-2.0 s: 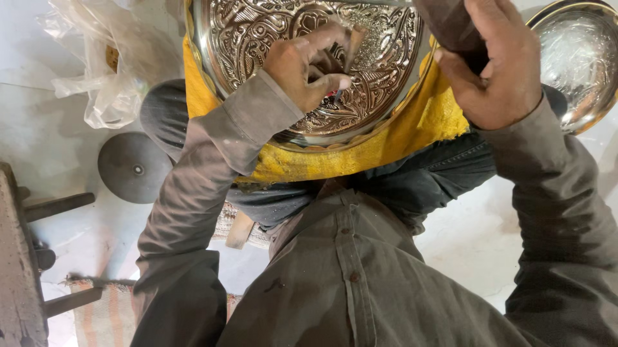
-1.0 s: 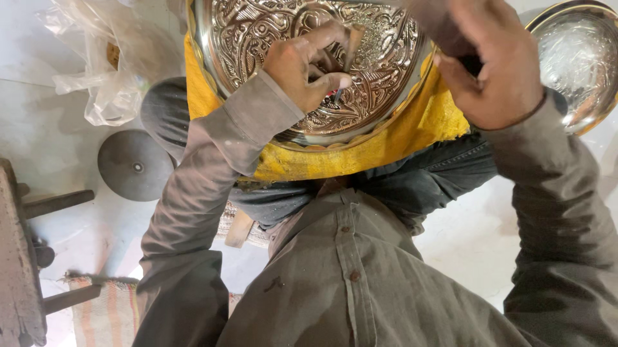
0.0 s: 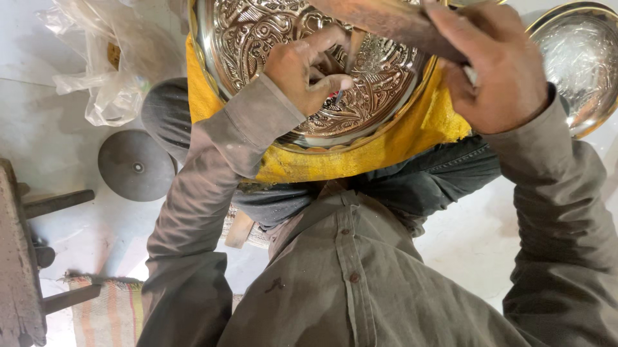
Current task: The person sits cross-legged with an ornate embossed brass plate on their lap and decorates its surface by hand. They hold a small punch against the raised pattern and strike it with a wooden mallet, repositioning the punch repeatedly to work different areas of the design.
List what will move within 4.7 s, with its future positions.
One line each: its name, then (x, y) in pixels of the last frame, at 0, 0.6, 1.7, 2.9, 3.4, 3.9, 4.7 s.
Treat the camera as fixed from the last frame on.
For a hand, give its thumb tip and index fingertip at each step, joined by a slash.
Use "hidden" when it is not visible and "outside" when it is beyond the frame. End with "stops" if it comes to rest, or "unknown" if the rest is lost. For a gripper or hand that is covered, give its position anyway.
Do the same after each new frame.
small metal punch: (353, 48) (347, 51) (339, 67) (343, 66) (338, 70) (338, 45) (438, 106)
flat wooden mallet: (396, 21) (432, 26) (377, 44) (379, 45) (373, 52) (451, 60) (517, 95)
left hand: (350, 79)/(355, 55) (346, 81)/(344, 57) (339, 93)/(339, 64) (343, 90)/(344, 72) (339, 94)/(336, 76) (350, 72)/(342, 46) (416, 119)/(444, 95)
right hand: (450, 64)/(438, 7) (455, 54)/(443, 6) (428, 70)/(413, 32) (436, 72)/(424, 39) (420, 81)/(407, 42) (458, 92)/(471, 46) (502, 158)/(532, 122)

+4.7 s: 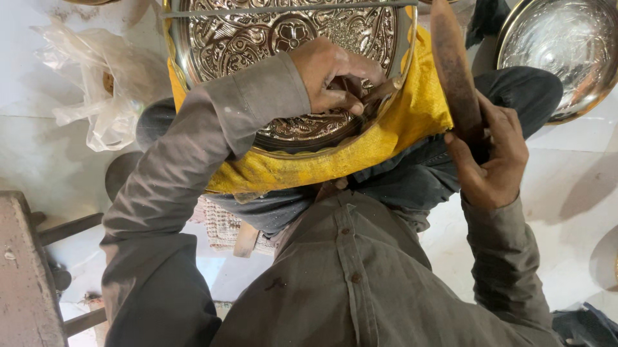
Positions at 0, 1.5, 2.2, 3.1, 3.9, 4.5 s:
small metal punch: (379, 93) (376, 88) (374, 92) (374, 82) (379, 80) (378, 70)
flat wooden mallet: (456, 72) (511, 61) (529, 80) (437, 75) (488, 62) (512, 52)
left hand: (359, 109)/(382, 81) (354, 105)/(383, 78) (356, 108)/(378, 80) (351, 97)/(377, 70) (356, 97)/(381, 69) (361, 92)/(377, 58)
right hand: (452, 141)/(475, 99) (471, 131)/(499, 81) (470, 126)/(497, 83) (473, 125)/(483, 81) (481, 119)/(506, 76) (473, 112)/(509, 65)

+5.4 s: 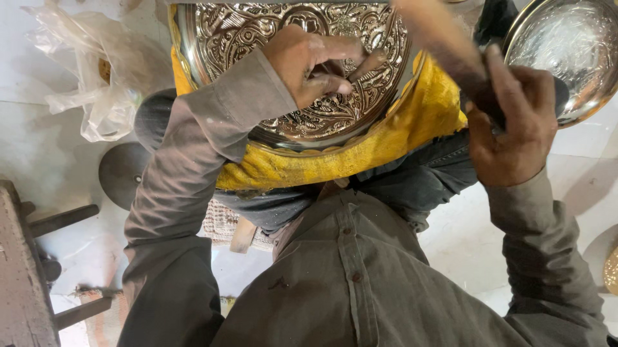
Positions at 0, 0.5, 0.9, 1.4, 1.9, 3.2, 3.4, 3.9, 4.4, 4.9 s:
small metal punch: (367, 67) (366, 61) (331, 32) outside outside outside (144, 21) (173, 79) (138, 19) outside
flat wooden mallet: (449, 53) (434, 55) (470, 43) outside outside outside outside outside outside outside
ornate embossed brass plate: (301, 52) (301, 52) (301, 52) (301, 52) (301, 52) outside (287, 3) outside outside outside
left hand: (349, 92)/(365, 57) (347, 87)/(357, 50) (331, 69)/(327, 52) (311, 33)/outside outside outside/(146, 14) (152, 18)/(151, 28) (177, 64)/(171, 68) (154, 8)/(143, 27) outside
right hand: (474, 106)/(493, 55) (476, 113)/(479, 60) (461, 113)/(491, 63) (447, 86)/(473, 30) (421, 48)/(451, 0) (422, 60)/(458, 43) (426, 48)/(463, 25) outside (431, 32)/outside outside

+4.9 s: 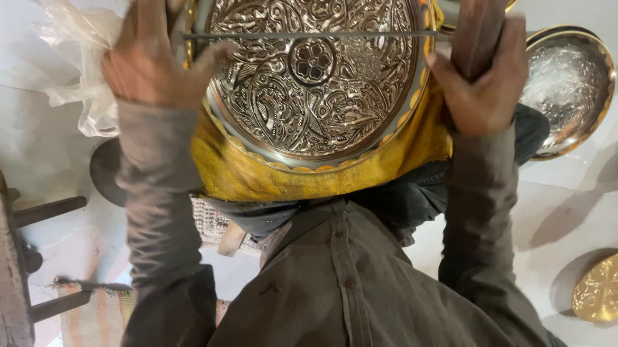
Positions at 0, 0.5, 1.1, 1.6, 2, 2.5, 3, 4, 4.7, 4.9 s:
small metal punch: (174, 14) (240, 40) (333, 76) (401, 67) (397, 85) (398, 82) (399, 80) (401, 72) (401, 67) (399, 64)
flat wooden mallet: (478, 37) (465, 20) (501, 74) (486, 100) (463, 111) (492, 115) (478, 109) (501, 104) (471, 99) (462, 92)
thin grey holding strap: (311, 35) (333, 9) (234, 1) stops
left hand: (230, 50)/outside (207, 12)/outside (316, 69)/(333, 61) (371, 78)/(392, 62) (356, 76)/(400, 73) (365, 82)/(395, 73) (365, 84)/(398, 73) (364, 69)/(400, 62) (357, 61)/(396, 58) (355, 59)/(396, 50)
right hand: (433, 63)/(479, 36) (417, 19)/outside (483, 92)/(502, 61) (457, 160)/(484, 127) (435, 173)/(472, 137) (444, 173)/(493, 139) (441, 169)/(483, 133) (448, 166)/(486, 128) (453, 159)/(493, 112) (456, 155)/(491, 107)

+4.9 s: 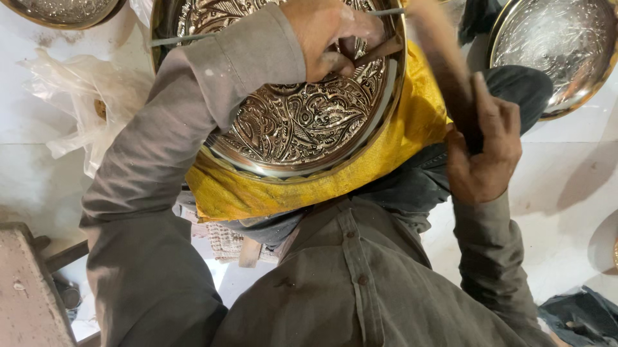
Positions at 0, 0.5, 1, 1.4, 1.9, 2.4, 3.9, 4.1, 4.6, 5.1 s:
small metal punch: (378, 52) (378, 48) (376, 44) (376, 42) (374, 38) (373, 38) (365, 24) (365, 24) (362, 22) (358, 20)
flat wooden mallet: (446, 67) (437, 61) (469, 59) (437, 59) (455, 58) (435, 54) (441, 36) (474, 40) (444, 30) (459, 30)
left hand: (333, 55)/(371, 39) (341, 55)/(376, 38) (348, 65)/(364, 37) (351, 66)/(369, 36) (354, 65)/(364, 36) (351, 61)/(359, 37) (351, 54)/(357, 24) (347, 54)/(355, 26) (347, 55)/(345, 28) (344, 53)/(347, 17)
right hand: (452, 131)/(478, 78) (449, 125)/(473, 76) (460, 120)/(483, 73) (458, 121)/(475, 75) (459, 113)/(482, 65) (460, 107)/(480, 57) (476, 82)/(484, 27) (466, 73)/(493, 23) (466, 67)/(474, 9) (465, 61)/(477, 6)

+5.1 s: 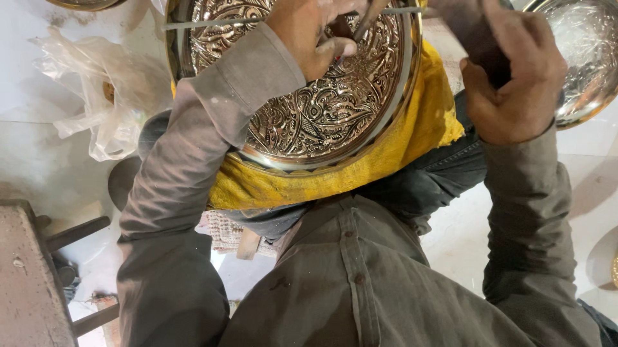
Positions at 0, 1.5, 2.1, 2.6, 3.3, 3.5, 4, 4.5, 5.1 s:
small metal punch: (371, 17) (360, 19) (359, 18) (353, 18) (352, 18) (350, 18) (347, 19) (343, 19) (300, 15)
flat wooden mallet: (473, 34) (454, 22) (480, 26) (473, 23) (465, 22) (474, 18) (489, 18) (482, 15) (479, 35)
left hand: (355, 50)/(360, 14) (355, 46)/(359, 11) (353, 43)/(356, 8) (352, 42)/(353, 14) (350, 41)/(355, 12) (347, 42)/(350, 10) (342, 40)/(346, 9) (336, 41)/(344, 9) (312, 33)/(309, 13)
right hand: (477, 65)/(493, 10) (472, 49)/(470, 1) (472, 50)/(487, 3) (464, 41)/outside (471, 46)/(469, 6) (475, 44)/(473, 2) (476, 37)/(483, 6) (485, 37)/(479, 9) (473, 66)/(497, 10)

